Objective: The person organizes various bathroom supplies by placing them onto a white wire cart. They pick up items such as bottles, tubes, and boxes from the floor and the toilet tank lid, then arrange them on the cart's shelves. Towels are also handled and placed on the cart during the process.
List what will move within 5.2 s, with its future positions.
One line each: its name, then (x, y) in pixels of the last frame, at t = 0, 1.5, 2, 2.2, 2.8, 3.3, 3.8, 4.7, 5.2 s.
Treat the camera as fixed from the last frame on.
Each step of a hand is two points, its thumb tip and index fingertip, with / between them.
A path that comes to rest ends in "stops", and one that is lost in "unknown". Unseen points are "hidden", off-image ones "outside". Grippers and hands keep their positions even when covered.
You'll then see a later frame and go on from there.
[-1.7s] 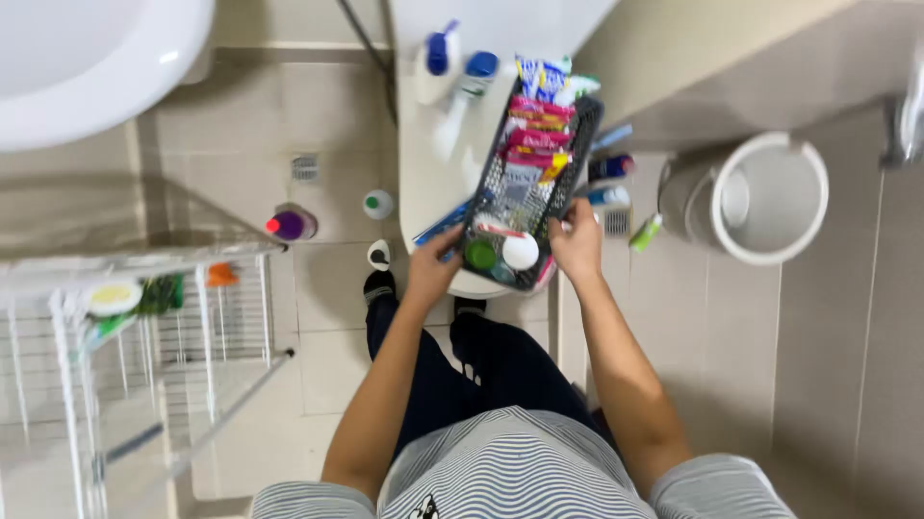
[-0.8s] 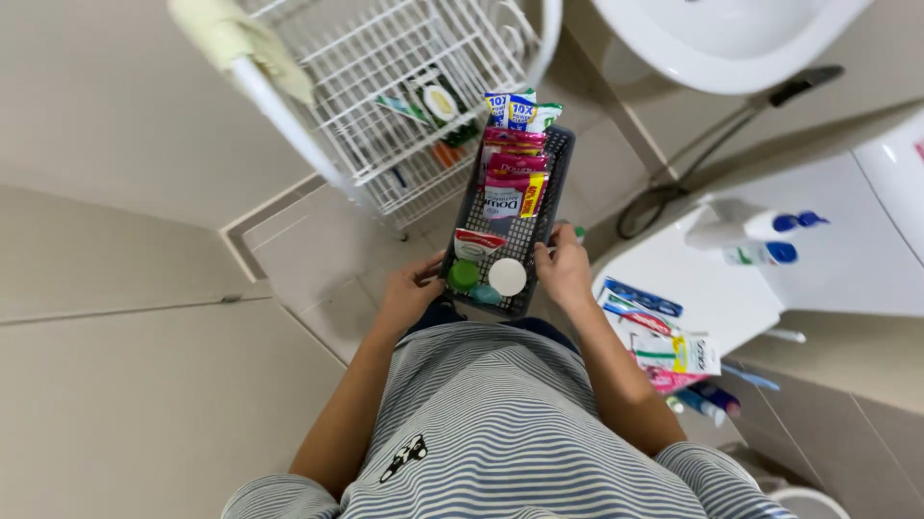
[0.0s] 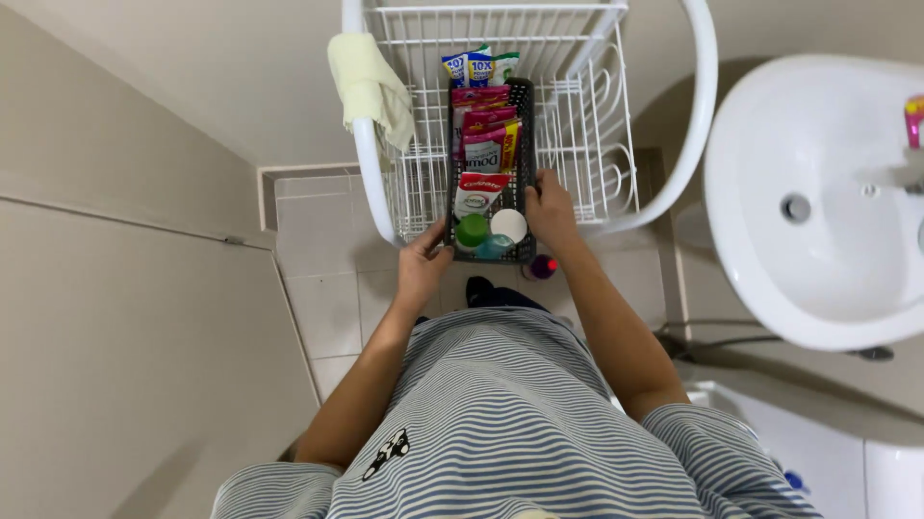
dark gray plastic basket of toiletries: (489, 170) (380, 116) (376, 121) (380, 112) (379, 98) (373, 101) (370, 102) (380, 106) (378, 105)
red and white Colgate toothpaste tube: (479, 193) (377, 75) (374, 81) (374, 81) (369, 84) (381, 85) (375, 133) (379, 125) (379, 125)
left hand: (449, 249)/(445, 219) (427, 176)/(404, 161) (420, 174)/(379, 165) (420, 165)/(375, 153) (396, 148)/(369, 132) (392, 151)/(358, 153) (415, 161)/(370, 172) (437, 165)/(425, 162) (460, 176)/(458, 178)
right hand: (529, 187)/(535, 176) (436, 145)/(421, 111) (416, 133)/(415, 121) (399, 105)/(397, 100) (365, 119)/(371, 110) (381, 106)/(384, 101) (384, 142)/(381, 129) (413, 132)/(398, 109) (479, 156)/(478, 144)

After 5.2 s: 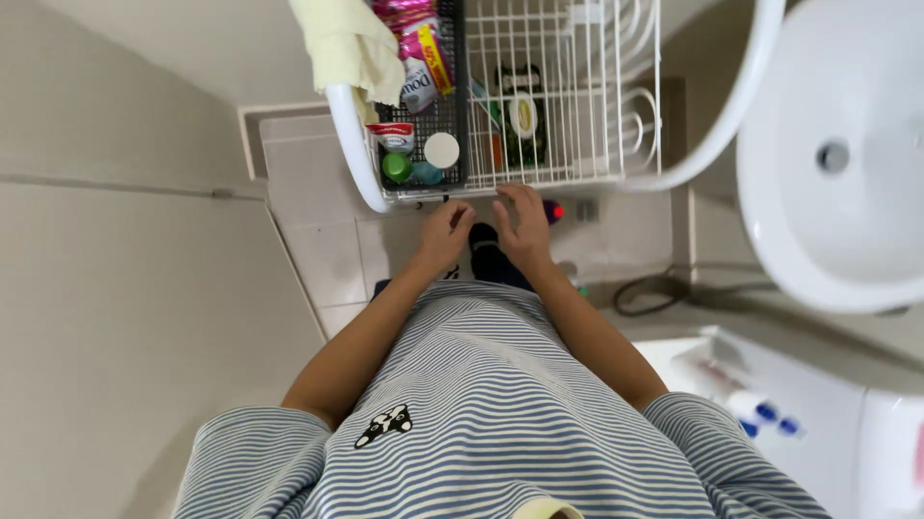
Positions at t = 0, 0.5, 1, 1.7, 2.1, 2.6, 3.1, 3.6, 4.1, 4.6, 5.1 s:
dark blue bottle with red collar: hidden (619, 475) (619, 475) (619, 475) (619, 475) (619, 475) (619, 475) (621, 478) (613, 486) outside outside
light blue bottle with white cap: hidden (604, 478) (604, 478) (604, 478) (604, 478) (604, 478) (604, 478) (595, 483) outside outside outside
left hand: (471, 212)/(470, 210) (485, 315)/(465, 319) (555, 437)/(556, 427) outside/(585, 517) outside outside (617, 480)/(624, 482) (620, 488)/(635, 497) (629, 495)/(635, 500) outside outside
right hand: (498, 204)/(502, 189) (514, 345)/(517, 347) (571, 503)/(559, 500) outside outside outside (610, 488)/(610, 485) (595, 481)/(593, 479) outside outside outside

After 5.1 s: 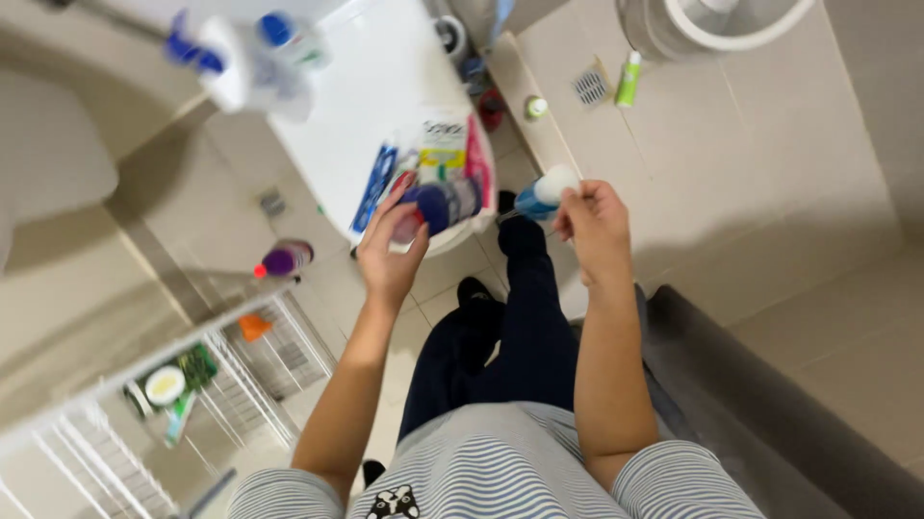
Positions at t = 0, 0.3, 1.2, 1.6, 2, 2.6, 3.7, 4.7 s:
dark blue bottle with red collar: (437, 205) (314, 360) outside outside outside outside (213, 441) (256, 324)
light blue bottle with white cap: (543, 195) (409, 257) (180, 463) outside outside (42, 449) (80, 440) (80, 440)
left hand: (423, 226)/(411, 206) (304, 373)/(280, 363) outside outside outside outside (233, 469)/(235, 465) (256, 337)/(259, 338)
right hand: (568, 192)/(571, 193) (403, 289)/(412, 287) outside outside outside outside (248, 459)/(195, 467) (326, 323)/(314, 310)

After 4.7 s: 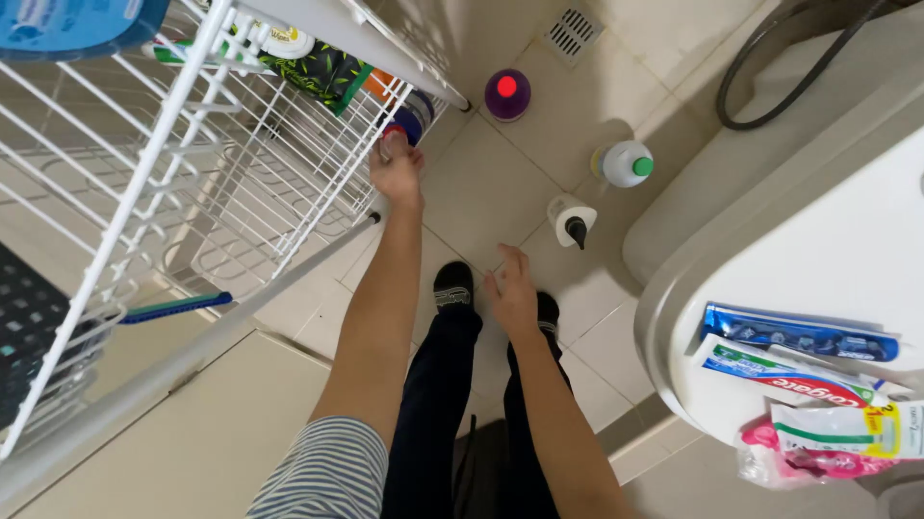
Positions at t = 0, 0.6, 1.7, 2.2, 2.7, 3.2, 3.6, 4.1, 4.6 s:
dark blue bottle with red collar: (410, 118) (424, 105) stops
left hand: (394, 134)/(388, 133) (412, 111)/(409, 108) (785, 290)/(794, 263) outside (816, 508)/(832, 435) outside unknown
right hand: (487, 274)/(500, 245) (489, 253)/(496, 236) outside outside unknown

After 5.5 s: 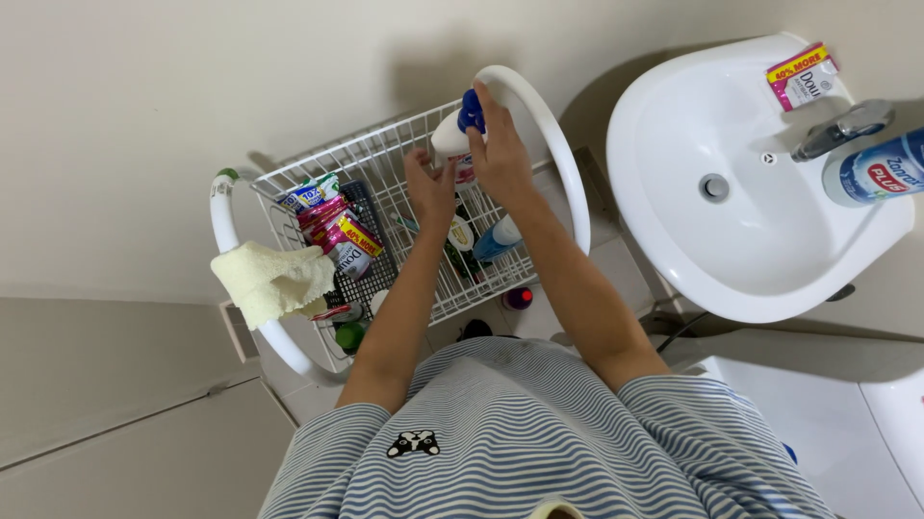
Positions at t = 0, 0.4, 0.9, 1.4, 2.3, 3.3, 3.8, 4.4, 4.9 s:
white bottle with blue pump: (456, 140) (467, 155) (467, 155) (467, 155) hidden hidden hidden hidden hidden
red bottle with black pump: hidden hidden hidden hidden (651, 502) (651, 502) (651, 502) (652, 501) outside
left hand: (453, 161)/(425, 149) (463, 219)/(441, 202) (480, 354)/(476, 325) outside/(546, 493) outside outside outside outside/(651, 510) outside
right hand: (472, 128)/(482, 81) (485, 212)/(504, 168) (490, 392)/(515, 366) outside outside outside outside outside outside

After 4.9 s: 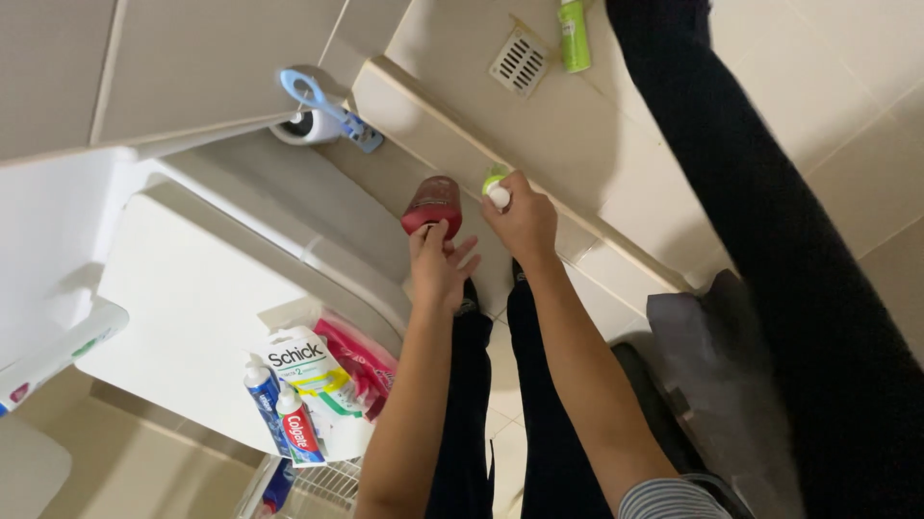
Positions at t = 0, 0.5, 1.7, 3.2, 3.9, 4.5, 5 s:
red bottle with black pump: (433, 208) (466, 97) (519, 84) (581, 227) outside outside outside
small green bottle with white cap: (495, 189) (522, 150) (523, 133) (572, 307) outside outside outside
lime green bottle with white cap: (573, 36) (573, 36) (567, 30) outside outside outside outside
left hand: (441, 223)/(437, 226) (464, 137)/(464, 133) (542, 82)/(532, 83) (661, 262)/(636, 255) outside outside outside
right hand: (482, 200)/(502, 188) (511, 155)/(538, 145) (555, 65)/(556, 50) outside outside outside outside

